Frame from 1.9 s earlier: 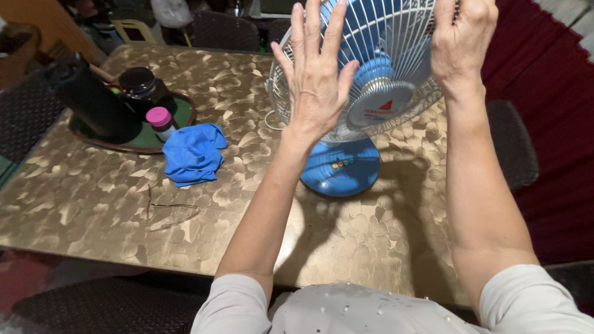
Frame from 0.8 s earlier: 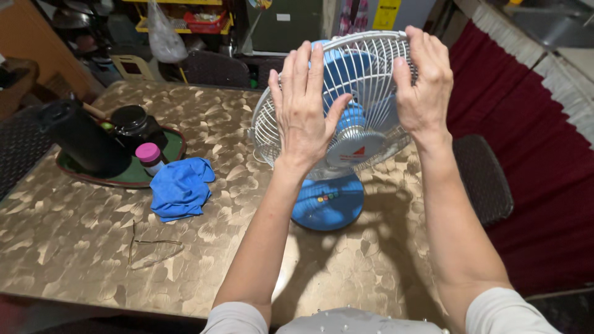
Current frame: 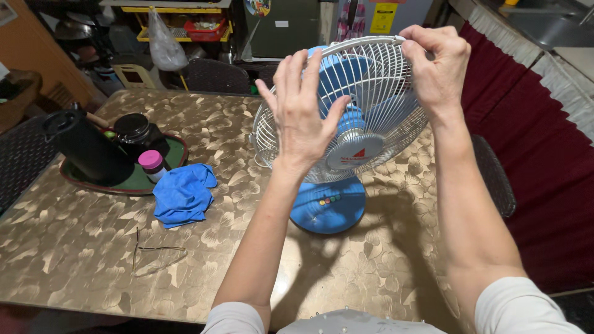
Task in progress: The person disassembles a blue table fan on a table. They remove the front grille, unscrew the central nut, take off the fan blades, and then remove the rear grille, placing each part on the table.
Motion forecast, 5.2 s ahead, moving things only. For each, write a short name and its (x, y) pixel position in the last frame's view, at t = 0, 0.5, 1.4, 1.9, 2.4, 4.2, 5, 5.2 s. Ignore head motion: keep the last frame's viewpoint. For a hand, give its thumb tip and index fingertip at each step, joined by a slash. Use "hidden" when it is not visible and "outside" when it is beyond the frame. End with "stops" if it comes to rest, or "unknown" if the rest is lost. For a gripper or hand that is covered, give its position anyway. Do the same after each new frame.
white wire front fan grille: (349, 121) (348, 120) (351, 119) (353, 114) (350, 117) (360, 131) (353, 117) (349, 119)
blue table fan body: (329, 184) (318, 182) (305, 193) (302, 193) (299, 196) (322, 202) (368, 183) (369, 183)
left hand: (347, 100)/(317, 52) (317, 99)/(283, 60) (248, 137)/(250, 126) (252, 129)/(257, 141) (250, 129)/(253, 142) (339, 111)/(307, 58) (448, 86)/(455, 62) (440, 84)/(454, 53)
right hand: (409, 47)/(403, 35) (395, 33)/(388, 36) (268, 106)/(270, 99) (263, 110)/(270, 106) (259, 121)/(264, 115) (375, 55)/(377, 47) (446, 85)/(439, 81) (434, 103)/(423, 111)

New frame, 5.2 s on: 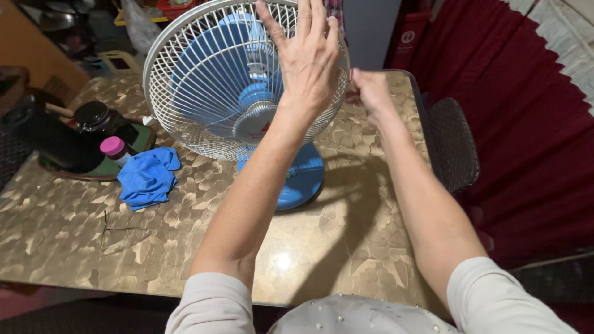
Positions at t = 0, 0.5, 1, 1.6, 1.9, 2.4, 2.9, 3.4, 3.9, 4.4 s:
white wire front fan grille: (249, 91) (250, 92) (254, 93) (251, 96) (251, 95) (253, 98) (275, 97) (286, 94) (299, 94) (290, 95)
blue table fan body: (278, 158) (285, 155) (289, 155) (285, 158) (284, 157) (269, 167) (265, 162) (259, 161) stops
left hand: (323, 47)/(326, 10) (335, 61)/(326, 10) (340, 59)/(331, 11) (339, 52)/(334, 2) (341, 60)/(338, 11) (295, 95)/(279, 55) (250, 147)/(210, 148) (237, 145)/(216, 133) (238, 147)/(225, 135) (227, 137)/(166, 119)
right hand: (354, 68)/(345, 78) (354, 91)/(343, 89) (355, 83)/(347, 80) (357, 73)/(351, 83) (357, 76)/(355, 87) (353, 86)/(338, 89) (338, 115)/(318, 112) (291, 138)/(278, 133) (285, 147)/(279, 145) (280, 142)/(278, 148)

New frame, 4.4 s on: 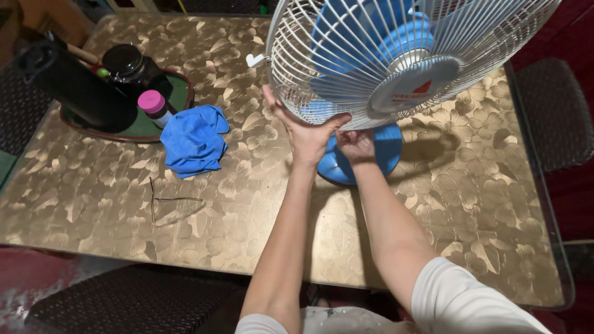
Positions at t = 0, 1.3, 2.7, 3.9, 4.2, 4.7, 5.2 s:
white wire front fan grille: (410, 60) (411, 65) (404, 54) (440, 69) (455, 68) (528, 81) (590, 189)
left hand: (349, 115)/(266, 88) (353, 122)/(289, 104) (331, 126)/(277, 103) (293, 81)/(259, 79) (276, 63)/(275, 66) (286, 86)/(296, 103) (382, 159)/(385, 160)
right hand: (362, 115)/(360, 122) (376, 98)/(357, 92) (425, 105)/(408, 94) outside/(535, 6) outside outside outside

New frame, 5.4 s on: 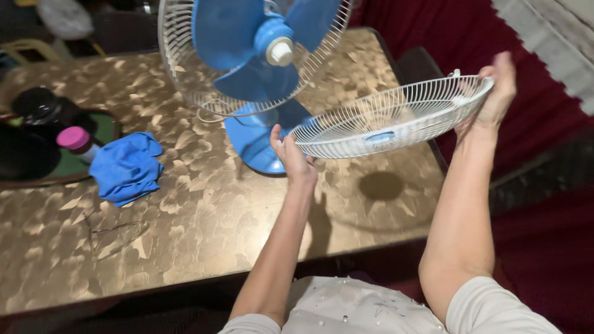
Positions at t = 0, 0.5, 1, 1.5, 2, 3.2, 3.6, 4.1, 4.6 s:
white wire front fan grille: (385, 122) (370, 161) (375, 162) (382, 154) (379, 154) stops
blue three-blade fan propeller: (273, 39) (273, 39) (273, 39) (273, 39) (273, 39) (273, 39) (273, 35) (286, 40) (290, 43)
left hand: (292, 137)/(279, 128) (307, 152)/(305, 141) (321, 155)/(307, 145) (375, 187)/(371, 181) (365, 185)/(361, 183) (214, 3)/outside (208, 28)/outside (230, 25)/(239, 14) (232, 24)/(241, 10)
right hand: (498, 65)/(486, 79) (438, 172)/(442, 160) (370, 208)/(363, 181) (382, 203)/(371, 196) (376, 201)/(370, 188) (269, 39)/(277, 64) (274, 36)/(279, 61) (274, 36)/(286, 51) (281, 34)/(285, 50)

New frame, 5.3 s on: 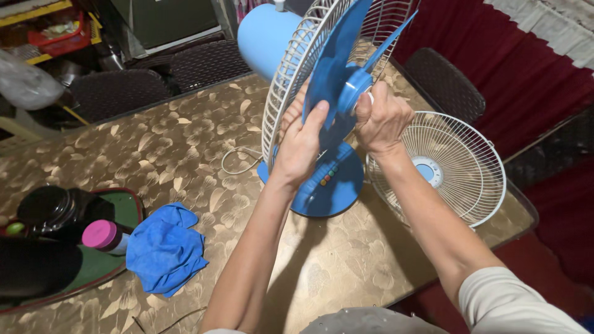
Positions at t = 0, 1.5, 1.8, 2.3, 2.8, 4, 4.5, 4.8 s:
left hand: (327, 100)/(328, 72) (330, 137)/(328, 111) (326, 139)/(324, 114) (326, 139)/(327, 106) (323, 132)/(327, 109) (323, 129)/(328, 112) (324, 127)/(329, 108) (326, 127)/(331, 107)
right hand: (363, 90)/(372, 98) (363, 102)/(373, 97) (362, 118)/(371, 109) (360, 112)/(373, 101) (363, 107)/(366, 111) (359, 115)/(367, 98) (363, 110)/(368, 106) (364, 119)/(373, 102)

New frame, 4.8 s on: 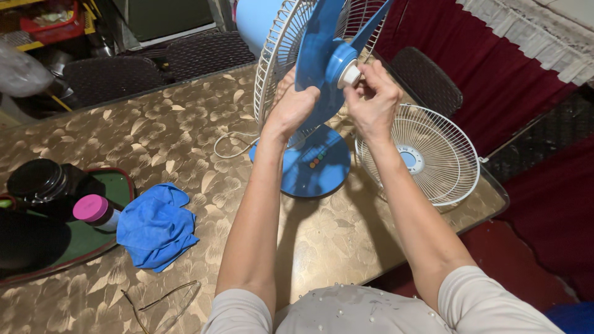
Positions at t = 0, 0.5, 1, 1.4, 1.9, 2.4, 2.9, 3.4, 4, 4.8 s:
left hand: (314, 90)/(320, 73) (311, 90)/(315, 67) (307, 91)/(310, 59) (308, 89)/(310, 54) (309, 89)/(310, 53) (308, 89)/(312, 63) (308, 89)/(313, 63) (307, 88)/(313, 64) (307, 88)/(313, 67) (307, 87)/(313, 62)
right hand: (348, 84)/(356, 69) (348, 80)/(353, 68) (349, 77)/(348, 71) (347, 83)/(352, 70) (349, 80)/(354, 70) (347, 79)/(353, 70) (346, 80)/(353, 70) (345, 81)/(350, 77) (347, 83)/(351, 68) (355, 66)/(351, 66)

